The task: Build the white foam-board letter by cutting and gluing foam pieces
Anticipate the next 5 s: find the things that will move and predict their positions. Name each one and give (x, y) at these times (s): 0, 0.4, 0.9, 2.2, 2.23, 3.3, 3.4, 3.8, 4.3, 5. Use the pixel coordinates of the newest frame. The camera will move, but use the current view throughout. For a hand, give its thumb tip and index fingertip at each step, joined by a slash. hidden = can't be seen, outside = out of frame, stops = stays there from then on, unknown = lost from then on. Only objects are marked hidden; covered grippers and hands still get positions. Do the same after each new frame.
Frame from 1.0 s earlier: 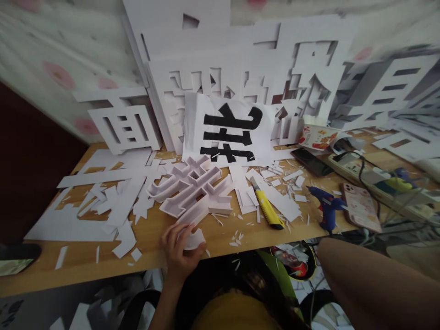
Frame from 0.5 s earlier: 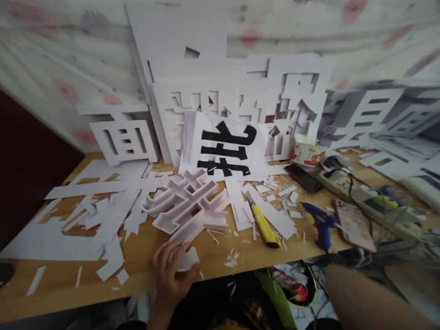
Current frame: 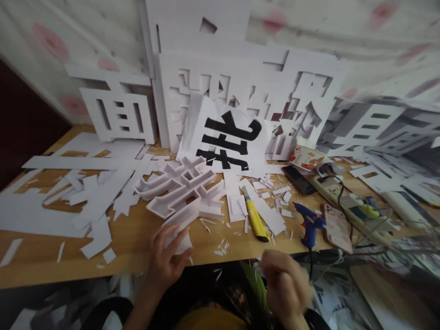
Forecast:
yellow utility knife: (254, 217) (254, 217) (254, 217) (254, 217) (254, 217) (254, 217) (254, 217) (254, 217) (254, 215) (249, 202)
left hand: (186, 245)/(187, 232) (176, 236)/(176, 225) (179, 236)/(171, 220) (178, 240)/(173, 225) (177, 240)/(173, 225) (178, 234)/(174, 222) (181, 235)/(174, 222) (182, 235)/(177, 224) (178, 236)/(173, 221) (179, 235)/(172, 221)
right hand: (263, 267)/(249, 267) (201, 226)/(198, 224) (196, 234)/(192, 231) (188, 232)/(186, 234) (188, 232)/(186, 234) (204, 231)/(197, 236) (203, 231)/(197, 238) (198, 235)/(193, 240) (254, 222)/(255, 216) (245, 210)/(245, 209)

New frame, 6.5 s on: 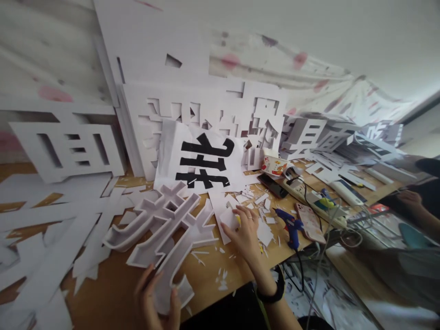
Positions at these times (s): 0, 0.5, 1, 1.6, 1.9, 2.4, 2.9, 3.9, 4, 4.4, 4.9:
yellow utility knife: (239, 220) (239, 220) (239, 220) (239, 220) (239, 220) (239, 220) (239, 220) (239, 220) (239, 220) (239, 220) (247, 230)
small white foam piece: (229, 220) (251, 232) (247, 242) (251, 253) (254, 263) (219, 278) (212, 265) hidden hidden hidden hidden
left hand: (172, 283)/(162, 271) (176, 287)/(161, 277) (181, 297)/(169, 283) unknown
right hand: (224, 222)/(232, 212) (253, 232)/(246, 223) (253, 236)/(242, 232) (258, 243)/(245, 238) (263, 248)/(243, 248) (215, 280)/(217, 280) (213, 269)/(208, 267) (227, 273)/(223, 277) (226, 279)/(221, 280) (248, 267)/(244, 262) (249, 238)/(250, 231)

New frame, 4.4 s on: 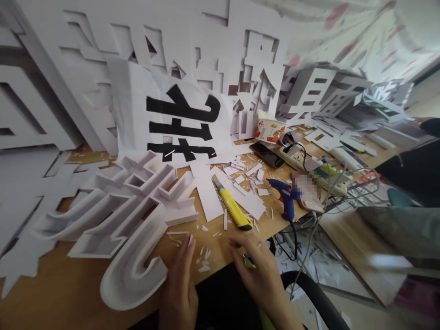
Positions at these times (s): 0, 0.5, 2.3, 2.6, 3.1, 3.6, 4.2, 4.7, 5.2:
yellow utility knife: (234, 208) (234, 204) (205, 231) (227, 243) (245, 236) (193, 256) (186, 267) (192, 259) (180, 238)
small white foam piece: hidden hidden (229, 274) (237, 293) (177, 273) (176, 259) (161, 272) (171, 270) (166, 266)
left hand: (185, 269)/(192, 245) (177, 269)/(192, 243) (213, 269)/(214, 262) (221, 276)/(229, 274) (146, 297)/(160, 281) unknown
right hand: (233, 246)/(228, 241) (236, 214)/(239, 205) (277, 241)/(255, 238) (220, 263)/(207, 257) (234, 246)/(230, 253) (181, 270)/(185, 273) (172, 283)/(176, 285) (178, 274)/(185, 279) (168, 257)/(177, 258)

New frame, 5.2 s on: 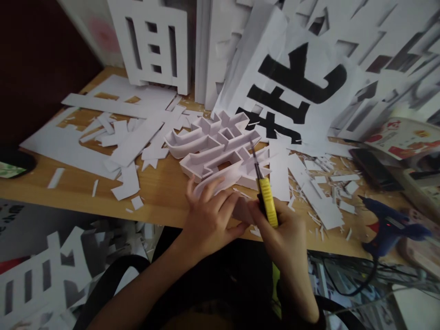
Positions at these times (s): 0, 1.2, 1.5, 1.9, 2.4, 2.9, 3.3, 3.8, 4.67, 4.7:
yellow utility knife: (267, 195) (268, 219) (260, 226) (253, 220) (248, 219) (245, 219) (245, 219) (241, 220) stops
small white foam piece: (241, 210) (240, 205) (238, 208) (235, 210) stops
left hand: (248, 218)/(243, 197) (227, 199)/(234, 189) (246, 212)/(239, 187) (236, 217)/(237, 187) (232, 222)/(233, 185) (230, 224)/(233, 184) (229, 223)/(233, 185) (228, 223)/(235, 187) (227, 223)/(235, 192) (227, 223)/(235, 192)
right hand: (249, 204)/(249, 210) (244, 222)/(244, 224) (239, 230)/(238, 229) (241, 228)/(237, 224) (237, 230)/(233, 223) (236, 231)/(232, 224) (236, 231)/(232, 222) (236, 233)/(232, 223) (238, 234)/(233, 227) (239, 234)/(234, 228)

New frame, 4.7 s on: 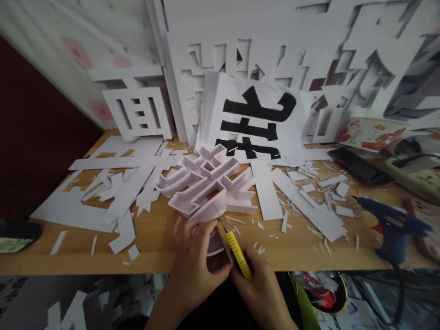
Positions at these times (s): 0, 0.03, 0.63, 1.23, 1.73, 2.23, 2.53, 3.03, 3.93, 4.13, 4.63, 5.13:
yellow utility knife: (235, 248) (235, 248) (234, 250) (240, 253) (278, 254) (273, 240) (274, 239) (274, 236) (296, 247) (302, 253) (283, 256) (284, 259)
small white foam piece: (224, 243) (224, 243) (224, 249) (223, 248) (221, 247) (220, 247) (220, 247) (220, 248) (237, 249) (247, 240) (245, 232) (246, 231)
left hand: (221, 257)/(219, 223) (221, 257)/(219, 223) (227, 264)/(214, 218) (229, 262)/(210, 217) (229, 263)/(210, 217) (228, 263)/(211, 218) (228, 263)/(211, 218) (228, 264)/(212, 219) (248, 269)/(243, 219) (258, 264)/(259, 227) (251, 250)/(257, 221) (251, 248)/(260, 220)
right hand: (234, 267)/(229, 260) (235, 268)/(229, 261) (232, 269)/(229, 263) (231, 267)/(229, 256) (264, 264)/(269, 260) (260, 251)/(275, 246) (261, 251)/(273, 242) (260, 247)/(269, 238) (289, 252)/(292, 243) (299, 258)/(295, 248) (287, 265)/(291, 264) (287, 267)/(290, 266)

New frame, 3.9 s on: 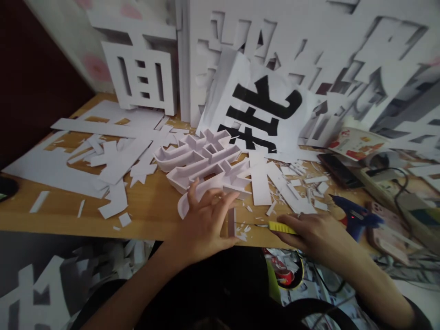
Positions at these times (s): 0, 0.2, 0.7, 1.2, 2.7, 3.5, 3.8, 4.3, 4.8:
yellow utility knife: (280, 227) (283, 233) (265, 235) (266, 239) (290, 236) (286, 214) (294, 226) stops
small white foam piece: (232, 222) (241, 216) (238, 210) (239, 210) (268, 199) (218, 212) (218, 218) (213, 215) (219, 214)
left hand: (238, 240)/(242, 196) (247, 237)/(254, 206) (242, 226)/(251, 202) (242, 225)/(253, 202) (264, 194)/(266, 196) (220, 214)/(208, 216) (221, 218)/(214, 222) (214, 219)/(210, 216) (212, 230)/(209, 206)
right hand: (276, 228)/(278, 224) (282, 235)/(278, 228) (269, 241)/(272, 242) (268, 244)/(270, 244) (292, 240)/(293, 243) (285, 222)/(290, 212) (251, 228)/(243, 216) (222, 218)/(212, 216) (219, 213)/(218, 221)

